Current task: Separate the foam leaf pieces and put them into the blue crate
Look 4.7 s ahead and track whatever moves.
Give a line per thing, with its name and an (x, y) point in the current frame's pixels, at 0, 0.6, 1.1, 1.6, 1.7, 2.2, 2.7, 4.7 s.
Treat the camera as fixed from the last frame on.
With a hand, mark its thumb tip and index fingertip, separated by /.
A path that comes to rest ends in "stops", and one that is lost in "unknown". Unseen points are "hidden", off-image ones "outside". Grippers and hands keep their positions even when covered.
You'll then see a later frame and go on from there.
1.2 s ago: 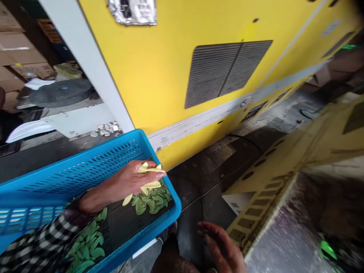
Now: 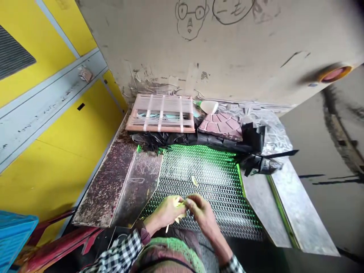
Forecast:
bunch of pale green foam leaves: (180, 208) (176, 202) (173, 203) (181, 204) (182, 203) (181, 211) (176, 213) (174, 202)
pale green foam leaf: hidden (192, 187) (192, 155) (192, 155) (192, 155) hidden hidden hidden
pale green foam leaf: hidden hidden hidden (194, 205) (196, 204) (200, 185) (200, 185) hidden
left hand: (189, 207)/(185, 209) (184, 193)/(183, 197) (180, 192)/(180, 194) (189, 198)/(186, 204) (186, 197)/(183, 202) (191, 212)/(189, 210) (182, 202)/(183, 207) (177, 195)/(177, 197)
right hand: (190, 197)/(189, 200) (190, 192)/(190, 196) (194, 194)/(195, 200) (196, 198)/(197, 204) (200, 197)/(200, 201) (186, 205)/(188, 209) (195, 203)/(193, 200) (200, 200)/(201, 203)

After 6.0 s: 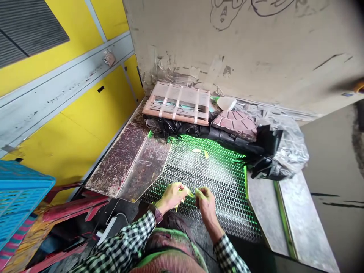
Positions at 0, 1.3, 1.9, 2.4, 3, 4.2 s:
bunch of pale green foam leaves: (183, 194) (183, 190) (184, 188) (176, 190) (177, 183) (172, 185)
left hand: (189, 191)/(185, 195) (188, 175)/(188, 183) (187, 178)/(186, 181) (180, 174)/(183, 175) (175, 169)/(179, 170) (164, 172)/(176, 177)
right hand: (196, 187)/(198, 194) (189, 187)/(190, 192) (196, 187)/(197, 190) (197, 173)/(193, 172) (183, 188)/(182, 193) (177, 187)/(177, 191)

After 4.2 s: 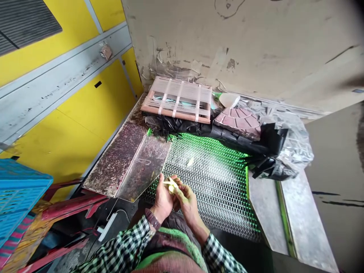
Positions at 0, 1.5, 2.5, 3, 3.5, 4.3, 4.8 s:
bunch of pale green foam leaves: (172, 185) (175, 188) (185, 189) (176, 184) (175, 178) (183, 185) (173, 185)
left hand: (163, 171)/(176, 176) (180, 186)/(177, 190) (190, 185)/(189, 193) (180, 173)/(179, 171) (178, 172)/(176, 168) (186, 177)/(186, 183) (174, 179)/(172, 187)
right hand: (177, 187)/(177, 191) (186, 183)/(188, 189) (193, 184)/(193, 189) (188, 191)/(187, 193) (197, 187)/(198, 192) (187, 184)/(187, 190) (201, 149)/(200, 149)

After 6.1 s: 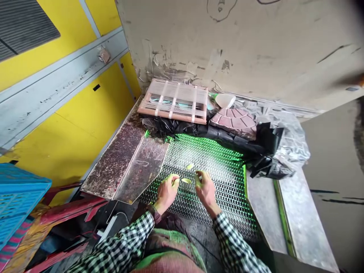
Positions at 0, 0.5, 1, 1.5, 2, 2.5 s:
bunch of pale green foam leaves: (173, 180) (169, 188) (180, 179) (188, 178) (185, 177) (184, 178)
pale green foam leaf: hidden hidden hidden hidden (208, 179) (210, 161)
left hand: (177, 180)/(179, 179) (172, 181)/(174, 181) (181, 172)/(181, 168) (190, 176)/(189, 177) (183, 179)/(186, 178) (185, 176)/(186, 173)
right hand: (196, 175)/(194, 173) (205, 157)/(204, 158) (182, 180)/(183, 182) (193, 176)/(194, 182) (211, 185)/(210, 183) (192, 182)/(192, 188)

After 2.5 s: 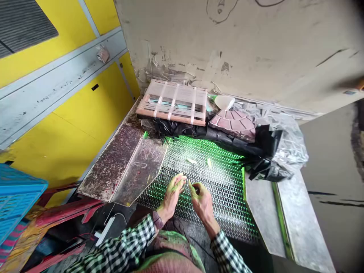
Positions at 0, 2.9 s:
left hand: (184, 179)/(185, 175) (7, 191)/(17, 184)

